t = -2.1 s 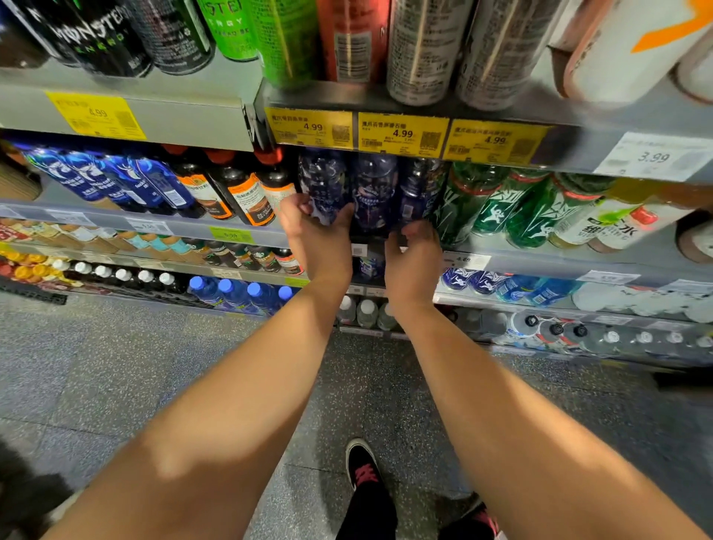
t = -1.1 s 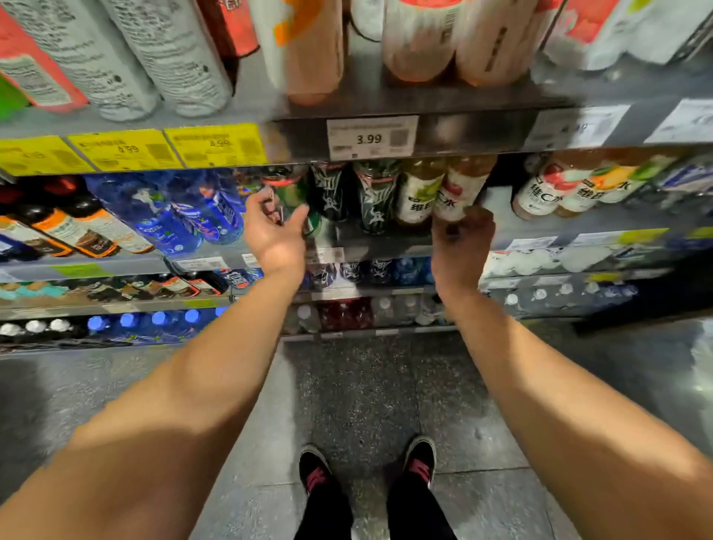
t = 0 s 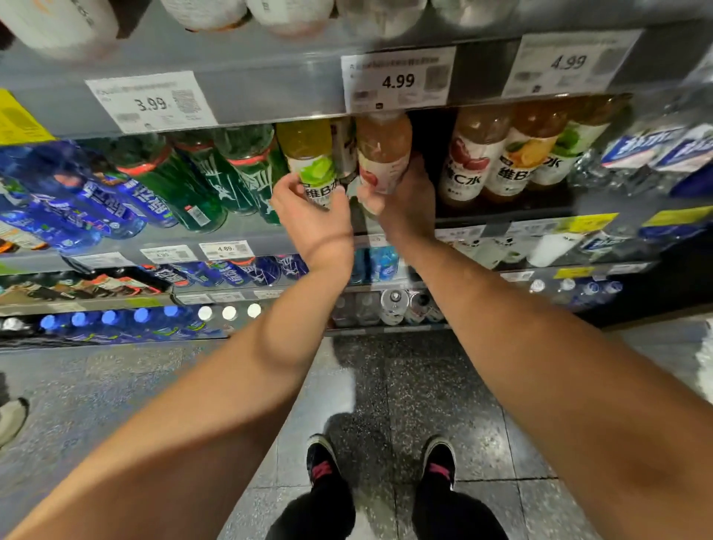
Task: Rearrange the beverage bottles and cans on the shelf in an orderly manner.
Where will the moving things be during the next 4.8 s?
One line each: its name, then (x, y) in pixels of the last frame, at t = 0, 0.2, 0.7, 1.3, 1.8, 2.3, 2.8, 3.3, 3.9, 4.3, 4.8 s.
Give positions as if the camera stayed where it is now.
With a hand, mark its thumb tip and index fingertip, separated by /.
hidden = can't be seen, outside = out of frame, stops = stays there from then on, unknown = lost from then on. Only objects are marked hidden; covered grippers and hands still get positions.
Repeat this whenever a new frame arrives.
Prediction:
peach drink bottle with white label: (383, 156) (396, 156) (421, 158) (420, 163) (419, 162) (417, 161) (424, 158) (424, 158) (424, 158) (424, 158) hidden
yellow drink bottle with lime label: (570, 145) (570, 145) (570, 145) (567, 142) (571, 139) (568, 142) (518, 200) (366, 162) (365, 168) stops
left hand: (339, 188)/(303, 180) (392, 196)/(367, 177) (441, 181)/(412, 167) (436, 186)/(396, 167) (430, 178)/(395, 162) (427, 175)/(402, 161) (379, 196)/(366, 177) (316, 198)/(286, 175) (285, 189)/(254, 181) (383, 199)/(364, 197) (401, 97)/(378, 111)
right hand: (360, 188)/(395, 167) (398, 186)/(408, 172) (532, 179)/(562, 164) (543, 171)/(598, 141) (539, 158)/(599, 136) (536, 165)/(575, 148) (471, 212)/(523, 180) (347, 187)/(385, 156) (361, 179)/(387, 169) (403, 204)/(410, 207) (406, 146)/(417, 151)

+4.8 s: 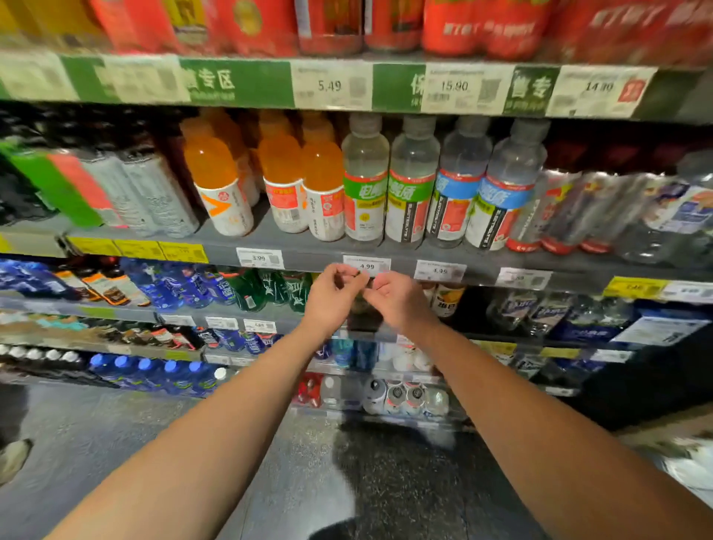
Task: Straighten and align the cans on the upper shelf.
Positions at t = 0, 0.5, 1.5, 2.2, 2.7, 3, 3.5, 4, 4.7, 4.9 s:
left hand: (365, 276)/(357, 277) (208, 226)/(202, 235) outside outside outside outside outside outside outside outside
right hand: (366, 294)/(373, 296) (227, 238)/(229, 242) outside outside outside outside outside outside outside outside

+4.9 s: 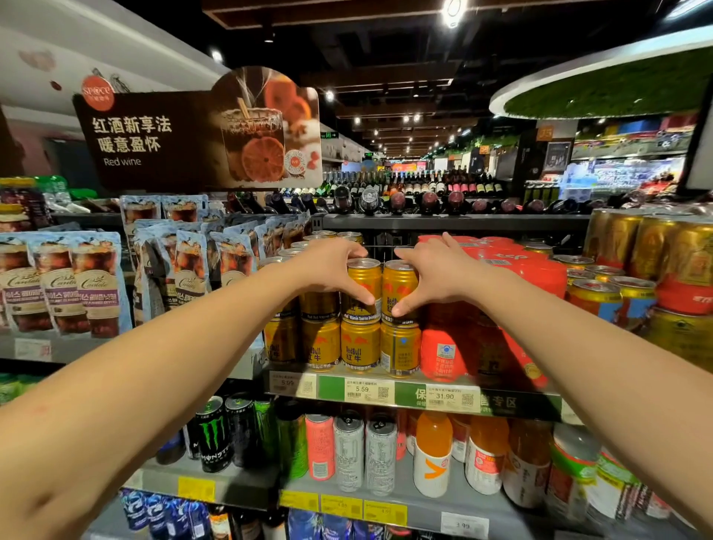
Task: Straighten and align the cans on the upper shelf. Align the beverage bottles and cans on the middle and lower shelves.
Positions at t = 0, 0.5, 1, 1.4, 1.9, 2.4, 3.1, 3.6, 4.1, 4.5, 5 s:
orange drink bottle with red and white label: (486, 454) (486, 454) (486, 454) (486, 454) (486, 454) (486, 454) (486, 454) (488, 446) (465, 451) stops
left hand: (375, 299)/(365, 252) (409, 340)/(384, 311) (367, 465)/(348, 457) (356, 471)/(340, 460) (355, 470)/(340, 461) (443, 480)/(435, 454) (451, 459)/(411, 445) (512, 473)/(484, 447) (490, 474)/(450, 453) (529, 474)/(508, 456) (549, 477)/(508, 455)
right hand: (390, 314)/(397, 252) (410, 339)/(427, 303) (416, 469)/(424, 455) (377, 474)/(387, 457) (379, 466)/(399, 448) (493, 479)/(533, 473) (510, 487)/(546, 464) (521, 482)/(548, 460) (518, 487)/(541, 462) (551, 496)/(550, 464) (558, 503)/(554, 473)

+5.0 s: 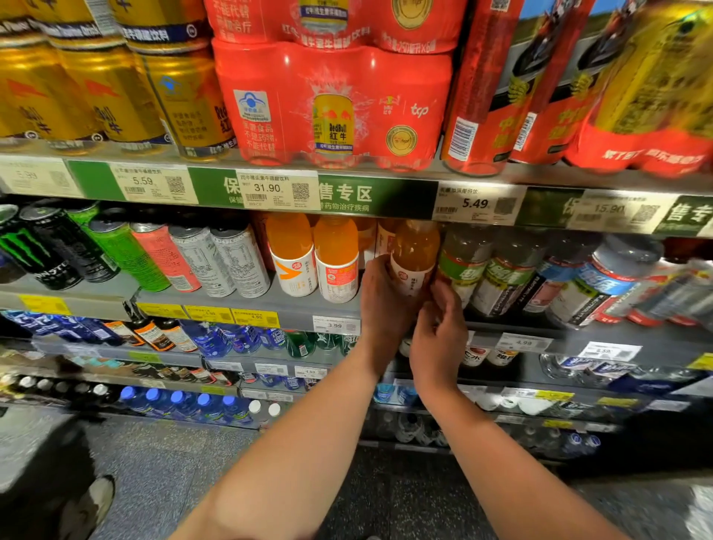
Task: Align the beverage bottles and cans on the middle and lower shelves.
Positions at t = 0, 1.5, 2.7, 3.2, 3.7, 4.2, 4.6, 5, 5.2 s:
orange drink bottle with white label: (412, 261) (382, 267) stops
clear bottle with green label: (461, 267) (458, 271) (444, 266) stops
clear bottle with green label: (505, 275) (505, 275) (490, 270) (484, 271) stops
clear bottle with blue and red label: (553, 275) (553, 275) (553, 275) (553, 275) (533, 270) (530, 275) stops
clear bottle with blue and red label: (599, 284) (599, 284) (599, 284) (597, 283) (584, 280) (578, 276) (560, 276) (568, 279) (575, 278)
left hand: (430, 282)/(394, 262) (353, 302)/(330, 280) (466, 286)/(423, 263) (560, 320)/(551, 293) (566, 294)/(529, 267) (559, 298)/(517, 282) (550, 303)/(522, 291) (533, 304)/(516, 313) (541, 307)/(525, 319)
right hand: (429, 306)/(435, 279) (414, 300)/(441, 285) (479, 298)/(506, 270) (585, 305)/(620, 294) (580, 305)/(611, 280) (567, 300)/(603, 276) (546, 305)/(576, 278) (545, 304)/(579, 283) (562, 304)/(591, 282)

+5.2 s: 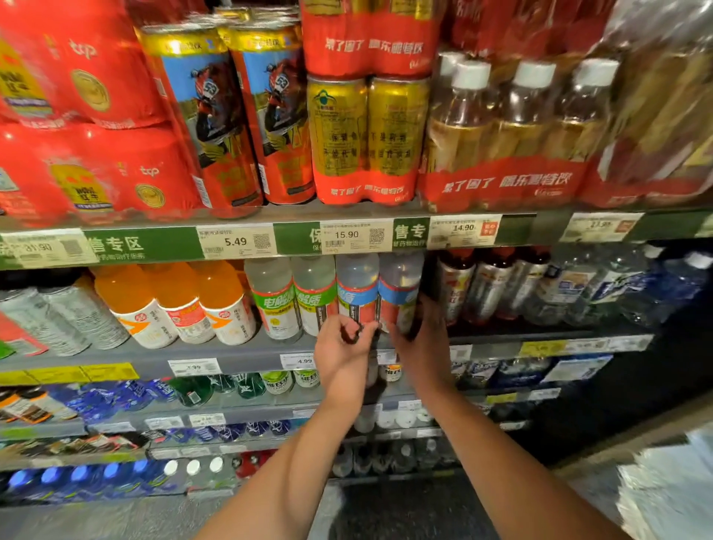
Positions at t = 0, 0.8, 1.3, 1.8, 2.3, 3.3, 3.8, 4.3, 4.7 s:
red-capped bottle with silver label: (453, 285) (444, 284) (443, 288) (436, 293) (440, 291) stops
red-capped bottle with silver label: (489, 285) (488, 283) (485, 284) (475, 285) (475, 293) stops
red-capped bottle with silver label: (524, 283) (524, 283) (524, 283) (524, 283) (524, 283) (522, 282) (516, 291) stops
left hand: (372, 322)/(356, 335) (465, 304)/(428, 284) (468, 305)/(429, 296) (452, 318)/(423, 306) (455, 324)/(439, 318) (537, 306)/(499, 284) (532, 313)/(500, 304) (581, 304)/(554, 287) (577, 304)/(542, 282)
right hand: (387, 317)/(414, 294) (478, 302)/(500, 280) (476, 304)/(498, 283) (455, 305)/(489, 282) (459, 321)/(480, 293) (569, 321)/(574, 308) (578, 320)/(582, 308) (596, 310)/(618, 290) (594, 310)/(609, 287)

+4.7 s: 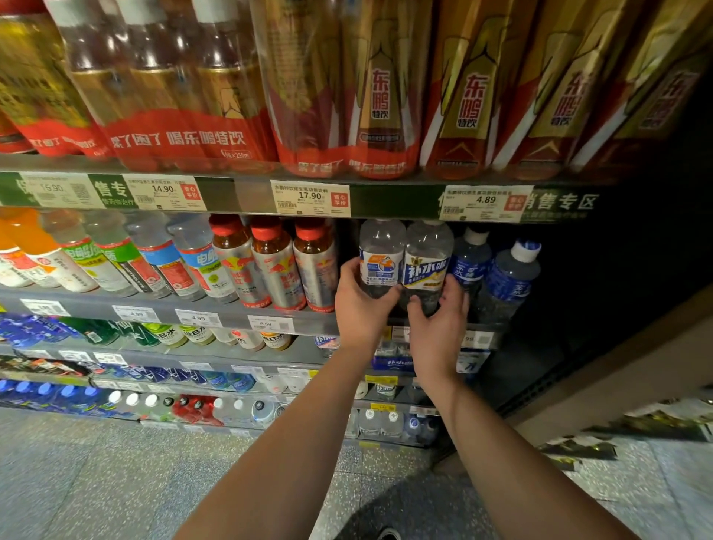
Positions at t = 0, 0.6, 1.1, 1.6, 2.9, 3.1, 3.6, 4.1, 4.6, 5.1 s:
clear bottle with white and orange label: (381, 265) (364, 273) (355, 271) stops
clear bottle with blue and yellow label: (426, 268) (409, 273) (401, 274) stops
water bottle with dark blue label: (469, 266) (469, 266) (469, 266) (467, 267) (454, 287) (452, 291) (445, 284) stops
water bottle with dark blue label: (508, 283) (508, 283) (508, 283) (508, 283) (498, 283) (493, 282) (486, 281) (488, 285) stops
left hand: (399, 289)/(366, 261) (384, 295)/(345, 274) (399, 305)/(377, 293) (467, 302)/(446, 261) (467, 314)/(432, 286) (466, 313)/(426, 288) (451, 303)/(426, 294) (442, 315)/(436, 312) (355, 363)/(347, 353) (238, 412)/(232, 396)
right hand: (414, 297)/(440, 274) (391, 299)/(414, 275) (429, 305)/(457, 286) (484, 308)/(528, 290) (470, 310)/(499, 289) (466, 313)/(491, 290) (459, 310)/(487, 290) (459, 315)/(488, 296) (402, 354)/(435, 337) (277, 404)/(301, 389)

